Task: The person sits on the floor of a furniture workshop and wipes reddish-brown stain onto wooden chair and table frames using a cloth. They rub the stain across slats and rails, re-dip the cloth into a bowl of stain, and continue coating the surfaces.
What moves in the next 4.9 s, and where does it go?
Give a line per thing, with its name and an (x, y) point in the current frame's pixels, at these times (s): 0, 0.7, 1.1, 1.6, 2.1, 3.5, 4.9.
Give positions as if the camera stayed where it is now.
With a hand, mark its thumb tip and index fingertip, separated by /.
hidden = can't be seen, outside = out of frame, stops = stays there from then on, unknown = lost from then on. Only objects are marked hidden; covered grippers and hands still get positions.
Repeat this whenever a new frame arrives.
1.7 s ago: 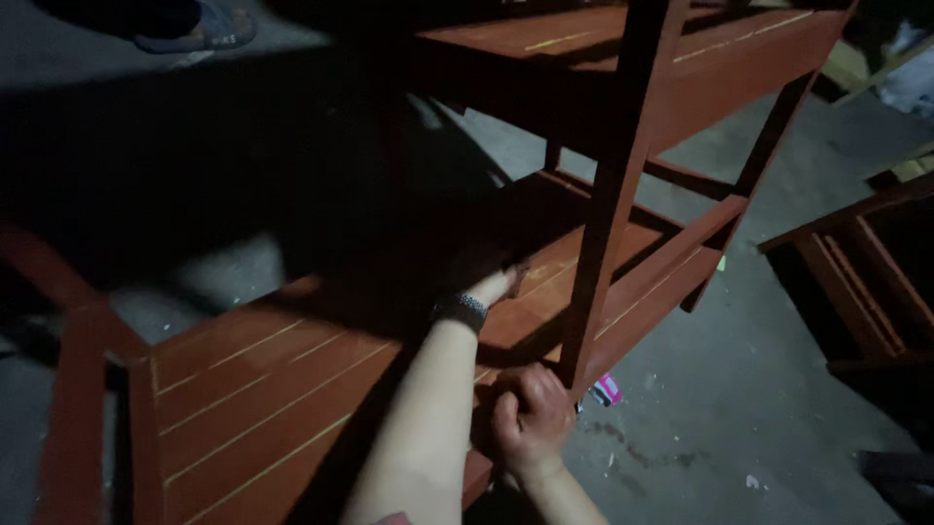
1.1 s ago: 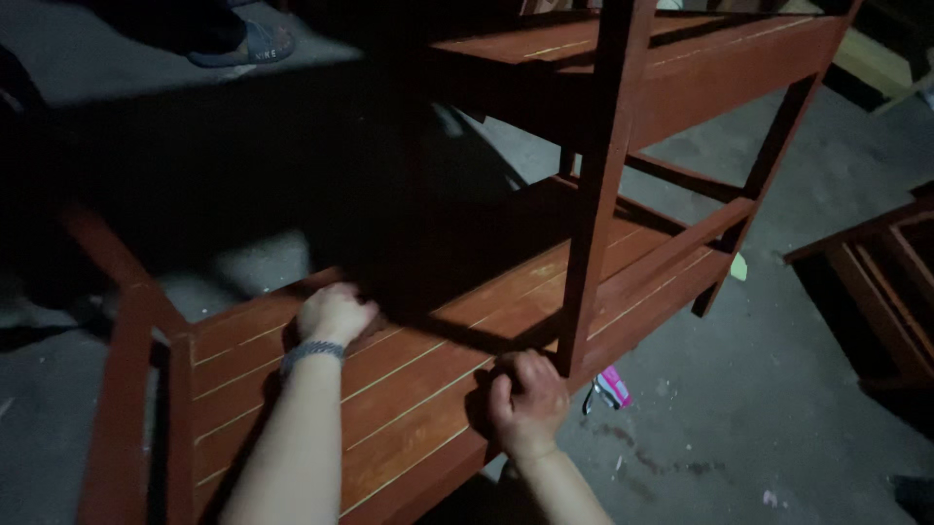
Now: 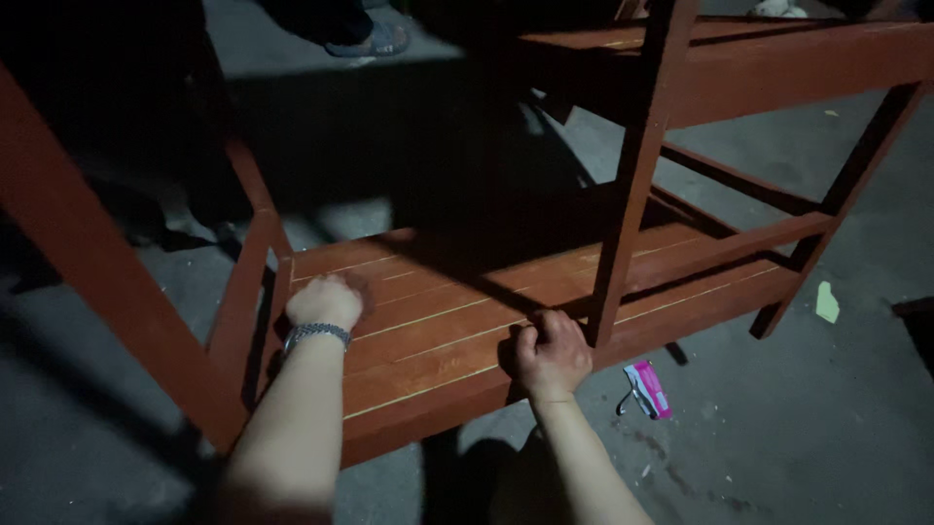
brown stain-soaked cloth: (355, 296) (475, 316) (637, 277) (616, 266) (601, 316) (501, 299) (507, 296)
left hand: (349, 285)/(338, 285) (454, 303)/(469, 299) (471, 346)/(457, 329) (482, 373)/(470, 346) (479, 354)/(469, 317) (231, 362)/(198, 364) (295, 358)/(250, 344)
right hand: (531, 326)/(537, 317) (464, 343)/(488, 289) (614, 273)/(663, 257) (594, 278)/(631, 248) (573, 319)/(615, 306) (495, 318)/(495, 275) (496, 303)/(505, 290)

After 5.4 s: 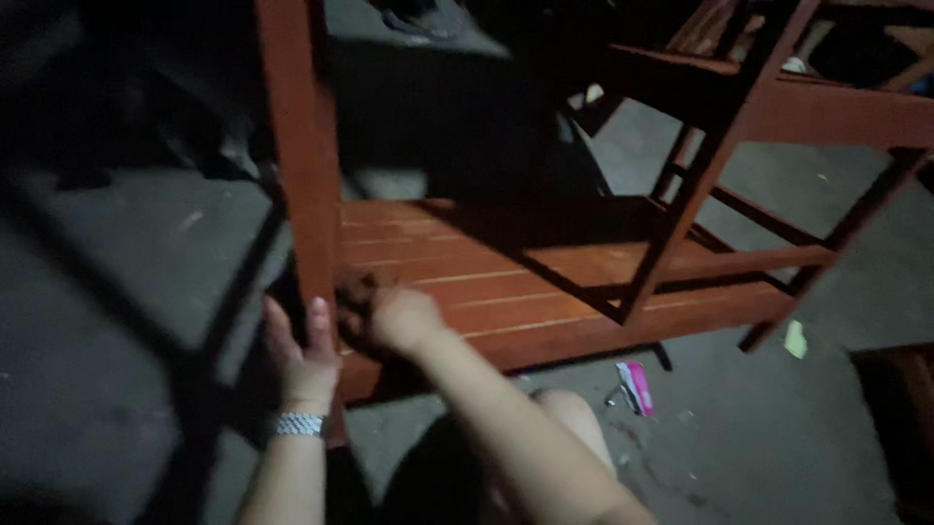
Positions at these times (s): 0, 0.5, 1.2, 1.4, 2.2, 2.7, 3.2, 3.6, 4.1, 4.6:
brown stain-soaked cloth: (359, 296) (487, 271) (542, 256) (364, 279) (402, 280) (516, 284) (593, 273) (440, 296) (522, 274) (543, 304)
left hand: (321, 306)/(269, 294) (318, 311)/(280, 292) (316, 312)/(266, 299) (352, 323)/(331, 318) (421, 326)/(402, 299) (425, 318)/(400, 295) (442, 323)/(405, 311) (418, 307)/(390, 295) (531, 288)/(517, 262) (551, 318)/(539, 285)
right hand: (362, 318)/(366, 296) (475, 277)/(478, 268) (519, 258)/(519, 240) (376, 277)/(375, 258) (415, 298)/(408, 266) (501, 301)/(510, 284) (558, 289)/(577, 276) (463, 308)/(463, 284) (544, 320)/(548, 283) (624, 311)/(624, 302)

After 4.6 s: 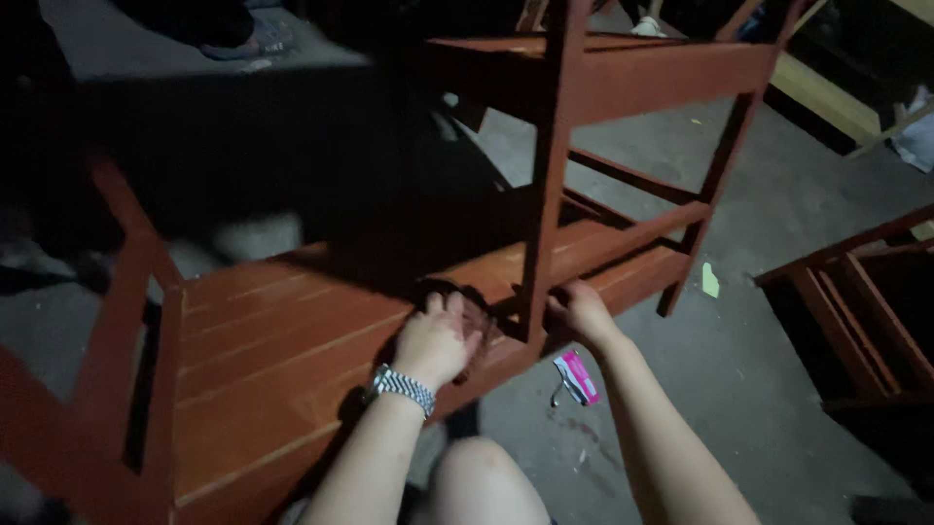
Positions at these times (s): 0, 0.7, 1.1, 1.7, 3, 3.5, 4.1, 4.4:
brown stain-soaked cloth: (464, 321) (512, 282) (528, 278) (493, 306) (580, 271) (439, 330) (441, 316) (459, 301)
left hand: (475, 334)/(456, 301) (512, 307)/(517, 290) (536, 309)/(530, 274) (497, 326)/(496, 298) (572, 290)/(571, 273) (436, 338)/(429, 311) (416, 329)/(416, 315) (369, 342)/(371, 320)
right hand: (551, 301)/(548, 291) (571, 334)/(579, 322) (566, 336)/(577, 319) (560, 331)/(573, 317) (556, 343)/(591, 317) (555, 325)/(585, 306) (479, 344)/(490, 305) (458, 309)/(468, 270)

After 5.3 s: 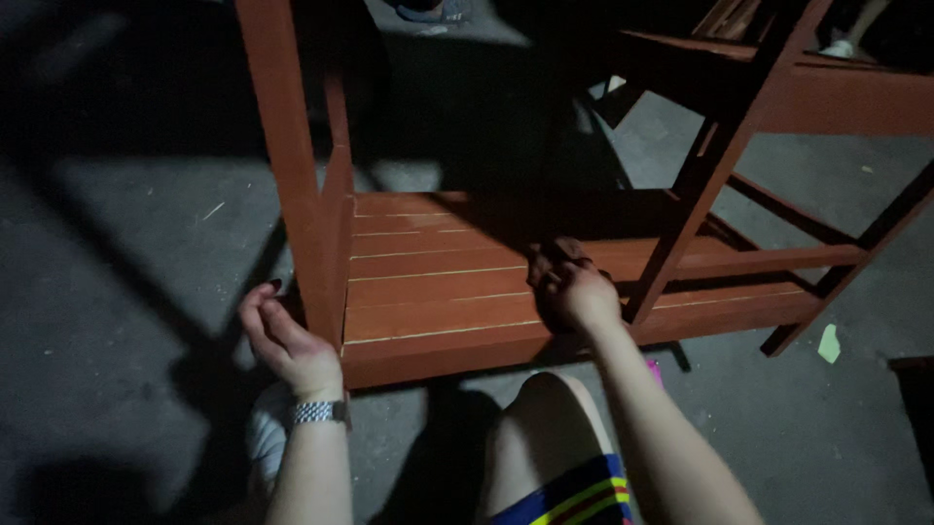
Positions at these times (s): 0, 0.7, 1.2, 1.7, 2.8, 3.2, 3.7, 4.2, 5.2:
brown stain-soaked cloth: (555, 270) (562, 275) (385, 273) (491, 253) (425, 232) (462, 235) (493, 226) (374, 222) (393, 264)
left hand: (268, 305)/(268, 289) (285, 302)/(270, 299) (349, 312)/(334, 293) (411, 336)/(407, 321) (405, 310)/(417, 293) (388, 272)/(388, 259) (363, 282)/(366, 262) (358, 287)/(383, 256) (350, 257)/(391, 240)
right hand: (547, 282)/(551, 271) (549, 284)/(556, 272) (400, 299)/(395, 279) (478, 257)/(484, 245) (429, 241)/(420, 217) (452, 229)/(451, 217) (487, 228)/(488, 207) (363, 235)/(359, 211) (399, 279)/(391, 256)

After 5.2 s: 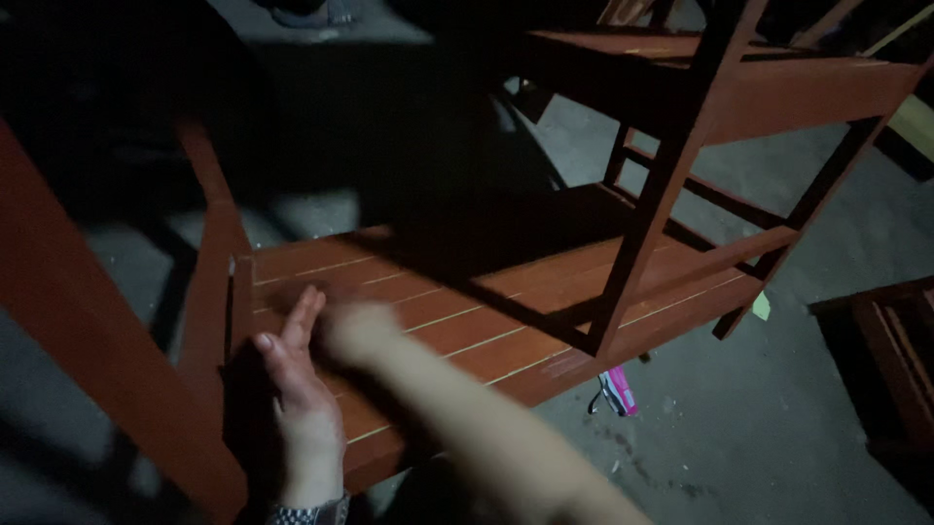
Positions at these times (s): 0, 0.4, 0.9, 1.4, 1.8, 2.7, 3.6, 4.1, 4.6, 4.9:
brown stain-soaked cloth: (324, 309) (527, 264) (455, 286) (328, 333) (438, 306) (552, 269) (280, 343) (524, 400) (512, 302) (370, 358)
left hand: (259, 338)/(312, 295) (261, 343)/(326, 300) (221, 363)/(296, 305) (288, 324)/(303, 307) (434, 274)/(414, 237) (568, 289)/(569, 279) (319, 355)/(305, 334) (541, 425)/(531, 365) (112, 486)/(131, 460) (86, 439)/(121, 414)
right hand: (333, 326)/(320, 300) (502, 270)/(505, 260) (435, 288)/(425, 262) (342, 347)/(343, 312) (500, 340)/(514, 279) (604, 364)/(610, 338) (499, 333)/(494, 312) (538, 362)/(523, 331) (468, 326)/(498, 301) (338, 404)/(335, 388)

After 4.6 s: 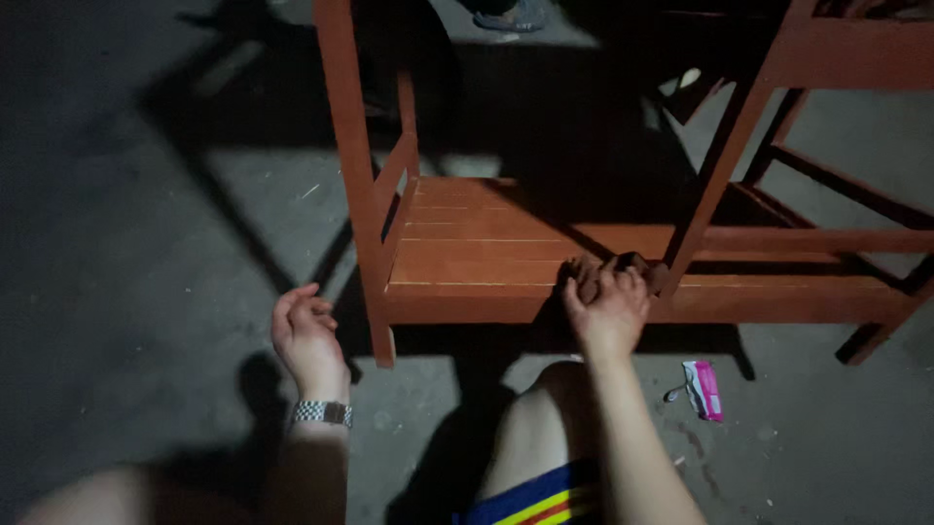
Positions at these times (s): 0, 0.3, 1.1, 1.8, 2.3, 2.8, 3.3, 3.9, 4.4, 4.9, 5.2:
brown stain-soaked cloth: (613, 277) (477, 288) (421, 376) (401, 358) (404, 360) (421, 380) (410, 367) (568, 347) (594, 380) (557, 317) (668, 322)
left hand: (306, 296)/(318, 287) (301, 266)/(319, 260) (414, 307)/(405, 286) (372, 299)/(364, 297) (376, 296)/(366, 291) (394, 302)/(377, 295) (396, 278)/(393, 260) (556, 339)/(566, 329) (563, 317)/(572, 306) (520, 283)/(531, 286) (574, 289)/(584, 298)
right hand: (565, 287)/(599, 273) (444, 316)/(446, 300) (437, 355)/(439, 336) (373, 386)/(406, 334) (383, 387)/(408, 343) (403, 398)/(415, 369) (401, 392)/(412, 376) (594, 335)/(608, 323) (595, 371)/(646, 385) (528, 290)/(580, 312) (661, 301)/(704, 324)

